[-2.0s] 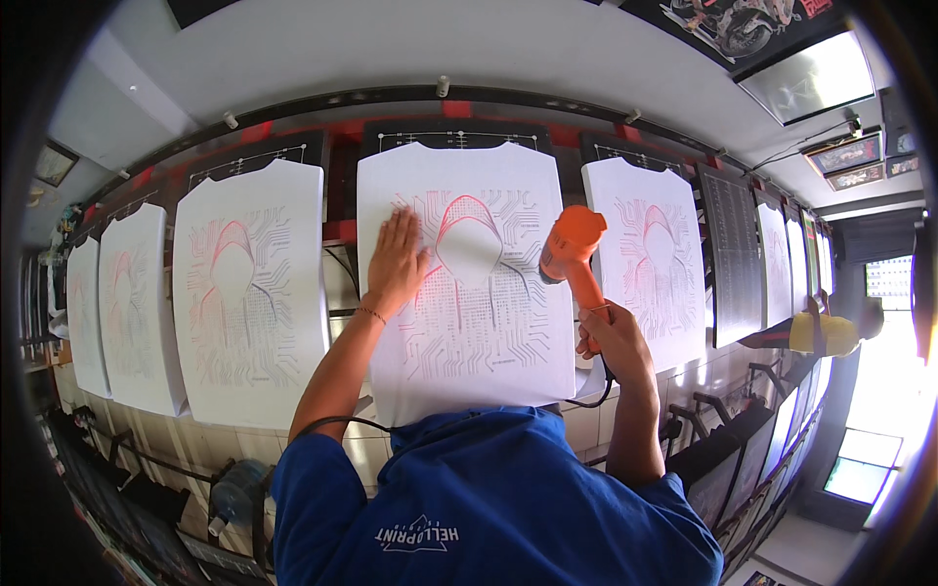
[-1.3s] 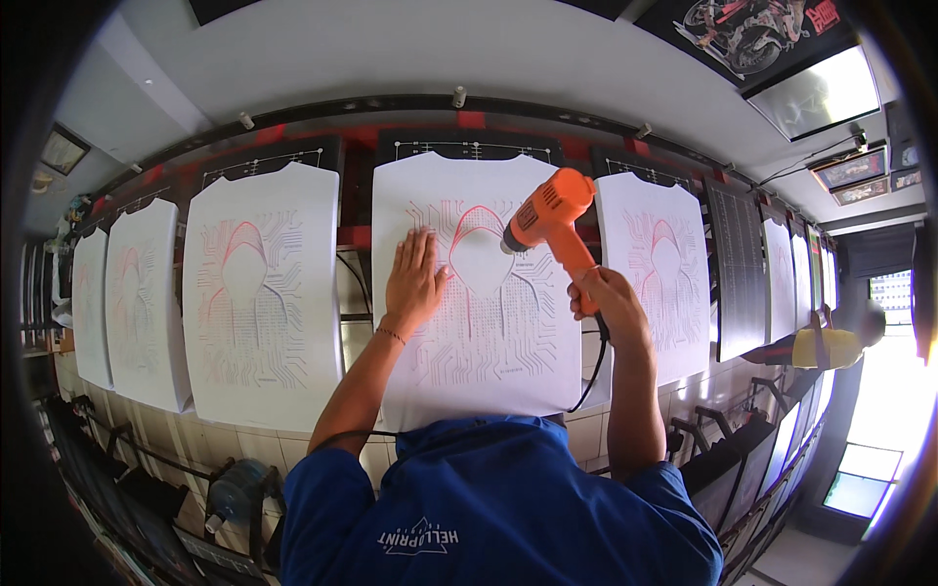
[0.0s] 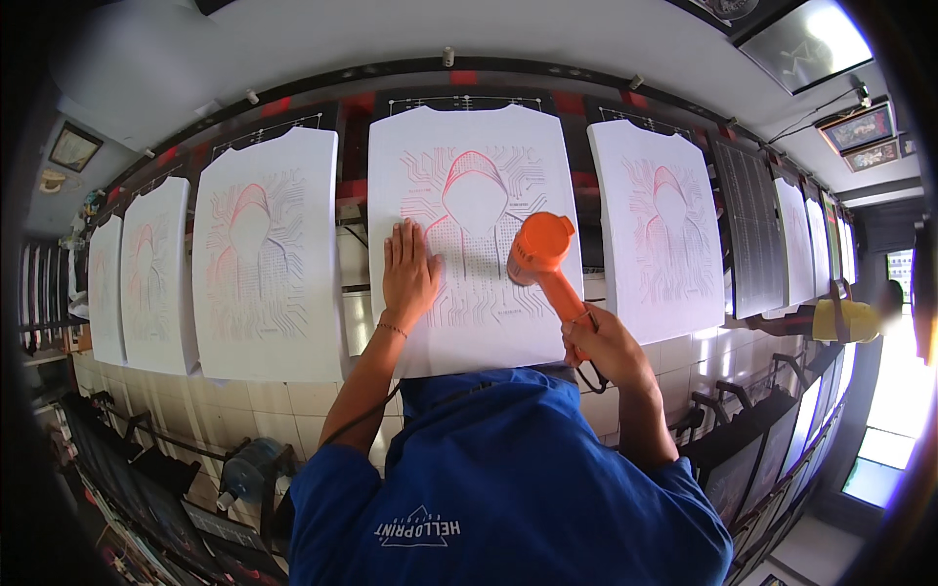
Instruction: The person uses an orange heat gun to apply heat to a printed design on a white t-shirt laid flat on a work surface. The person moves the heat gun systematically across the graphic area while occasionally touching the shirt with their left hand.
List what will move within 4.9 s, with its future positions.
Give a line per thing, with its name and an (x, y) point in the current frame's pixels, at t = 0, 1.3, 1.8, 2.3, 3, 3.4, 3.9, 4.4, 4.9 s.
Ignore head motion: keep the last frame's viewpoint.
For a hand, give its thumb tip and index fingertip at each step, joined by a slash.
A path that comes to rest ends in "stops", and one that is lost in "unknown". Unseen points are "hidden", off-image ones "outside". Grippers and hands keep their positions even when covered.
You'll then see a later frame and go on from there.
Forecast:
orange heat gun: (545, 264) (727, 186) (672, 140) (669, 133) (670, 140) (674, 152) (683, 160) (679, 140) (690, 166)
left hand: (436, 260)/(416, 227) (590, 308)/(574, 279) (596, 263)/(577, 233) (594, 233)/(569, 203) (598, 236)/(574, 204) unknown
right hand: (566, 326)/(563, 329) (740, 219)/(729, 226) (687, 164)/(683, 178) (687, 166)/(684, 178) (687, 168)/(686, 182) (695, 183)/(692, 193) (705, 191)/(702, 200) (696, 170)/(691, 180) (712, 199)/(710, 207)

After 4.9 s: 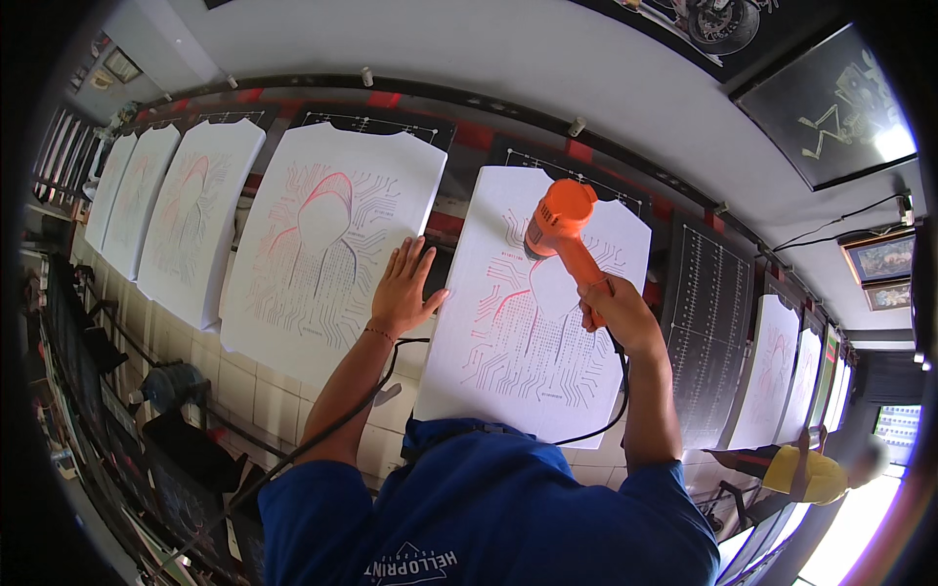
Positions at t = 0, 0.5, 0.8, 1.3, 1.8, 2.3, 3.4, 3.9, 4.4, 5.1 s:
orange heat gun: (564, 233) (573, 196) (580, 202) (577, 229) (547, 236) (521, 247) (520, 281) (521, 301) (575, 273) (594, 231)
right hand: (582, 285)/(583, 296) (583, 244)/(580, 256) (593, 249)/(589, 263) (598, 277)/(594, 289) (566, 288)/(565, 301) (536, 305)/(538, 316) (531, 340)/(533, 350) (532, 363)/(533, 371) (584, 325)/(579, 336) (605, 276)/(601, 289)

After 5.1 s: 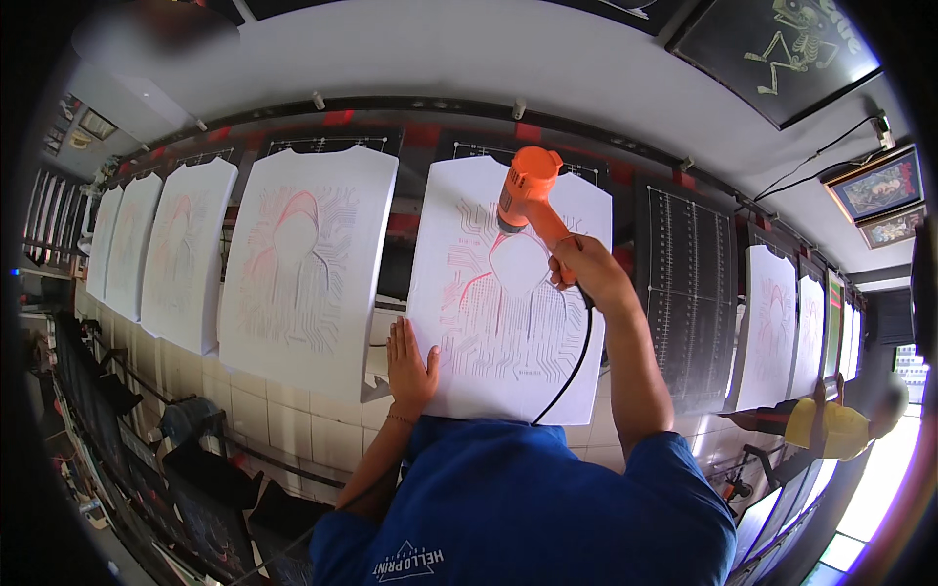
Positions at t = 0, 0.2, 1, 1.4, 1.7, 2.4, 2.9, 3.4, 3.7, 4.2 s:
orange heat gun: (532, 202) (529, 203) (547, 201) (567, 209) (577, 194) (583, 205) (590, 210) (610, 207) (609, 218) (592, 226)
left hand: (435, 349)/(406, 321) (439, 339)/(411, 309) (464, 254)/(447, 217) (479, 235)/(464, 198) unknown
right hand: (550, 244)/(552, 258) (550, 242)/(550, 255) (561, 248)/(561, 262) (579, 257)/(578, 271) (583, 240)/(580, 253) (594, 246)/(591, 261) (603, 250)/(599, 263) (608, 249)/(604, 260) (607, 261)/(603, 274) (605, 268)/(602, 284)

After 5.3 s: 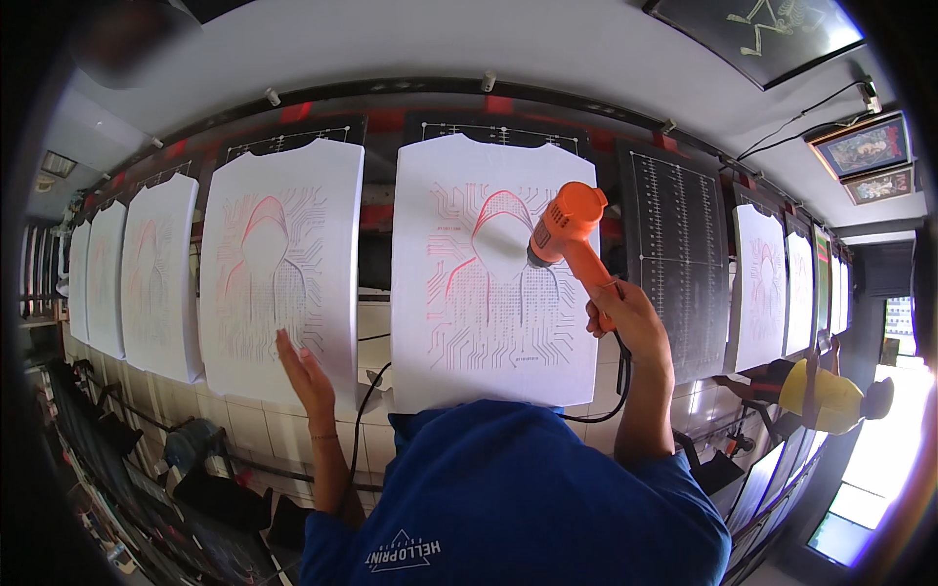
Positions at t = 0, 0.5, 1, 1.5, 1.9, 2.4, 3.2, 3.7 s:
orange heat gun: (570, 240) (524, 190) (497, 232) (475, 252) (493, 251) (515, 264) (482, 310) (450, 308)
left hand: (302, 349)/(283, 331) (240, 375)/(238, 383) (243, 371)/(241, 391) stops
right hand: (592, 285)/(588, 297) (539, 242)/(540, 256) (523, 284)/(528, 294) (505, 309)/(511, 318) (517, 306)/(522, 315) (543, 324)/(544, 330) (525, 359)/(530, 362) (491, 365)/(494, 364)

